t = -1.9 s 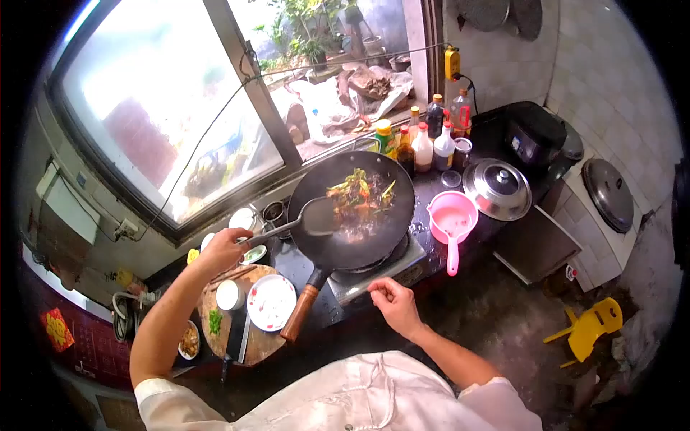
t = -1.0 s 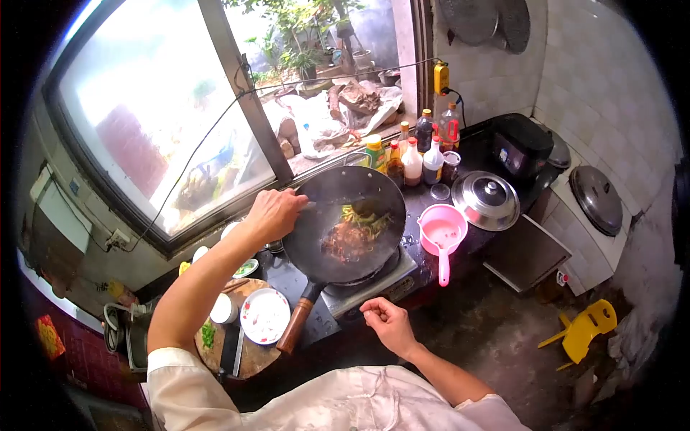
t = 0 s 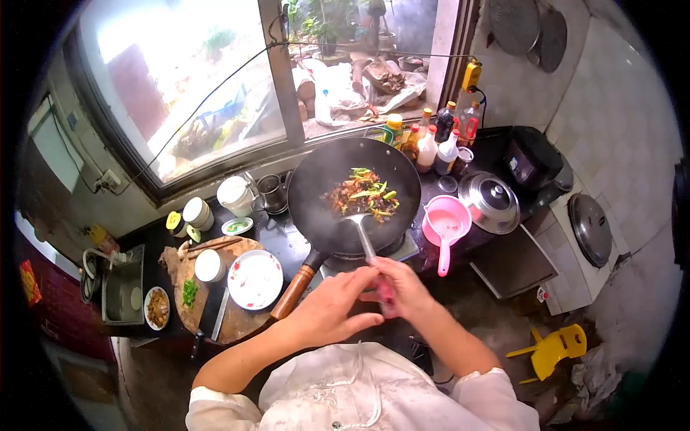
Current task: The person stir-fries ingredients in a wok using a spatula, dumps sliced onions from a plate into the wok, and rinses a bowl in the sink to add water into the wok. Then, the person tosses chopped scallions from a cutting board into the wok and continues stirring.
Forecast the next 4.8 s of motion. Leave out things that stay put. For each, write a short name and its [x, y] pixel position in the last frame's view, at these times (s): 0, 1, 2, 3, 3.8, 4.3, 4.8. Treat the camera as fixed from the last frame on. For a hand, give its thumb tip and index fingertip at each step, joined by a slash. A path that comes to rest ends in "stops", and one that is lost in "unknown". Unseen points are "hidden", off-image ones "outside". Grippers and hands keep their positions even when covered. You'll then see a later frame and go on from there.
long metal spatula: [365, 241] [385, 186] [365, 210] [369, 159] [391, 216] [404, 176] [407, 181]
left hand: [379, 323]/[379, 271] [293, 308]/[299, 287] [298, 304]/[303, 284] [298, 305]/[306, 284] stops
right hand: [375, 260]/[366, 262] [441, 182]/[450, 173] [404, 210]/[418, 216] [423, 179]/[421, 173] [463, 213]/[450, 207] [444, 181]/[444, 177] [451, 180]/[453, 169]

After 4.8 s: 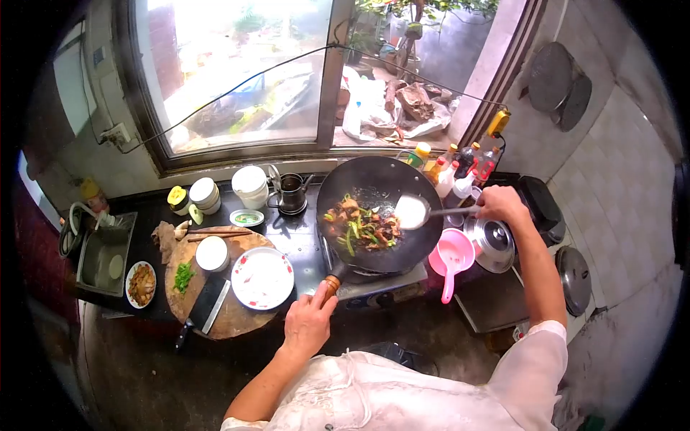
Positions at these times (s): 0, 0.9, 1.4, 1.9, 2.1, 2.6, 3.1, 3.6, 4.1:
long metal spatula: [439, 212] [405, 225] [397, 185] [432, 234] [410, 232] [414, 215] [399, 202] [400, 237] [415, 215]
right hand: [479, 219]/[481, 210] [459, 261]/[456, 245] [439, 212]/[433, 202] [506, 249]/[493, 239] [474, 251]/[464, 242] [451, 228]/[455, 222] [443, 208]/[444, 197] [448, 238]/[447, 236] [449, 240]/[452, 229]

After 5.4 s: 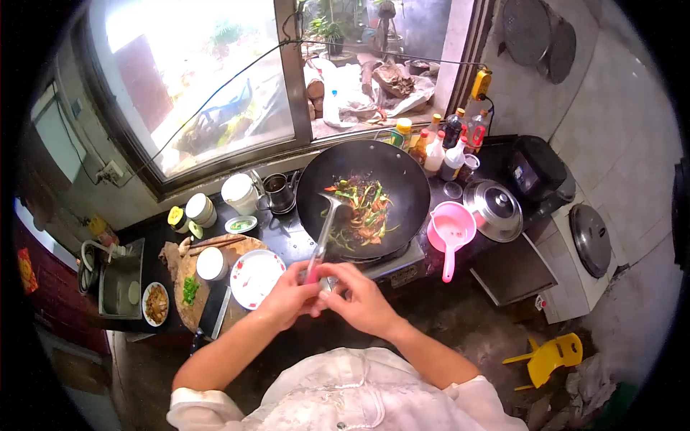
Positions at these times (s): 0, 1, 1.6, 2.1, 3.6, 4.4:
long metal spatula: [326, 228] [349, 222] [311, 205] [333, 212] [355, 202] [361, 216]
left hand: [321, 288]/[321, 268] [296, 252]/[305, 229] [280, 203]/[262, 213] [286, 214]/[276, 218] [307, 231]/[320, 213] [323, 240]/[329, 221]
right hand: [326, 297]/[320, 270] [336, 321]/[332, 320] [355, 311]/[350, 312] [361, 305]/[356, 306] [353, 320]/[346, 321] [356, 313]/[349, 313]

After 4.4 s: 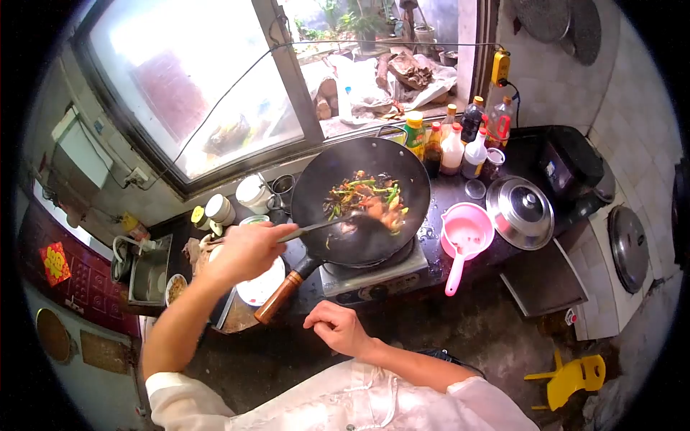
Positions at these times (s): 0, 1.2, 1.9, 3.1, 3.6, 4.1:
long metal spatula: [327, 223] [313, 182] [317, 223] [285, 223] [311, 200] [315, 223]
left hand: [283, 247]/[292, 228] [266, 191]/[260, 191] [246, 241]/[259, 230] [230, 250]/[237, 238] [271, 249]/[275, 227] [283, 277]/[285, 255]
right hand: [317, 323]/[310, 322] [340, 307]/[332, 307] [318, 318]/[311, 317] [244, 287]/[237, 250] [280, 290]/[270, 257] [309, 304]/[303, 300]

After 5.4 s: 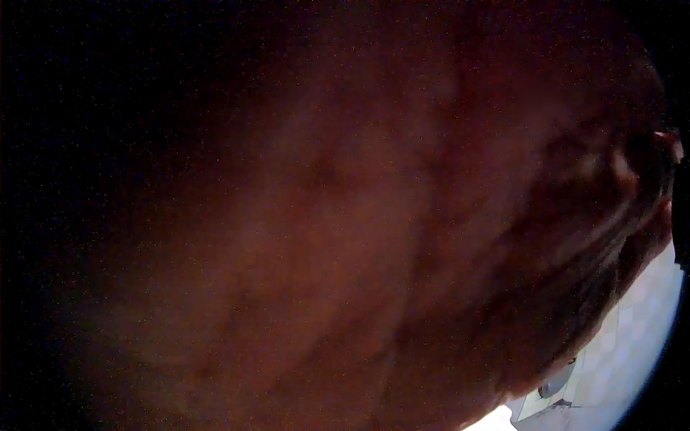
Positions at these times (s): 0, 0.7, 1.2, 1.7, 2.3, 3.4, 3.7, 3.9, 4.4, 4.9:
long metal spatula: hidden hidden hidden [372, 212] [403, 219] [363, 166] [393, 211] [394, 207] [428, 176] [394, 179]
right hand: [382, 209]/[389, 215] [477, 325]/[373, 336] [441, 387]/[433, 381] [326, 285]/[323, 285] [325, 295]/[321, 287] [346, 279]/[333, 291] [335, 287]/[326, 296] [337, 290]/[328, 299] [330, 289]/[322, 298] [340, 292]/[331, 301]

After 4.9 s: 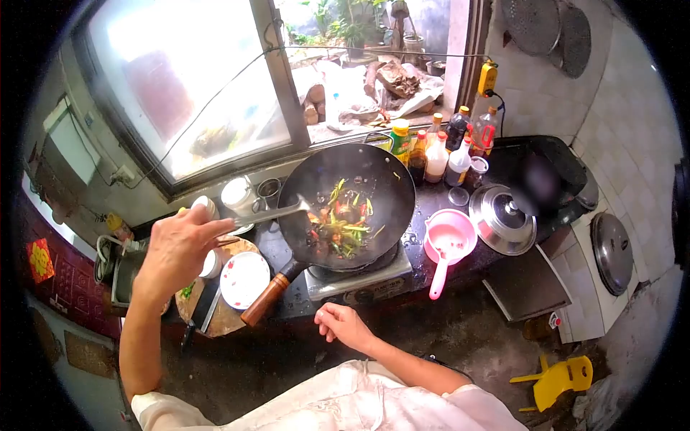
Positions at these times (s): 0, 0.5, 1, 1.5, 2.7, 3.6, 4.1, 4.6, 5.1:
long metal spatula: [277, 213] [294, 251] [365, 247] [388, 212] [364, 182] [344, 198] [340, 186] [325, 212] [346, 209]
left hand: [212, 240]/[229, 226] [238, 283]/[251, 259] [341, 318]/[337, 282] [273, 305]/[268, 279] stops
right hand: [318, 314]/[318, 324] [317, 312]/[308, 318] [367, 303]/[369, 288] [450, 256]/[458, 247] [417, 168]/[418, 160] [400, 223]/[396, 204] [399, 210]/[388, 192] [398, 203]/[381, 196] [409, 220]/[400, 211]

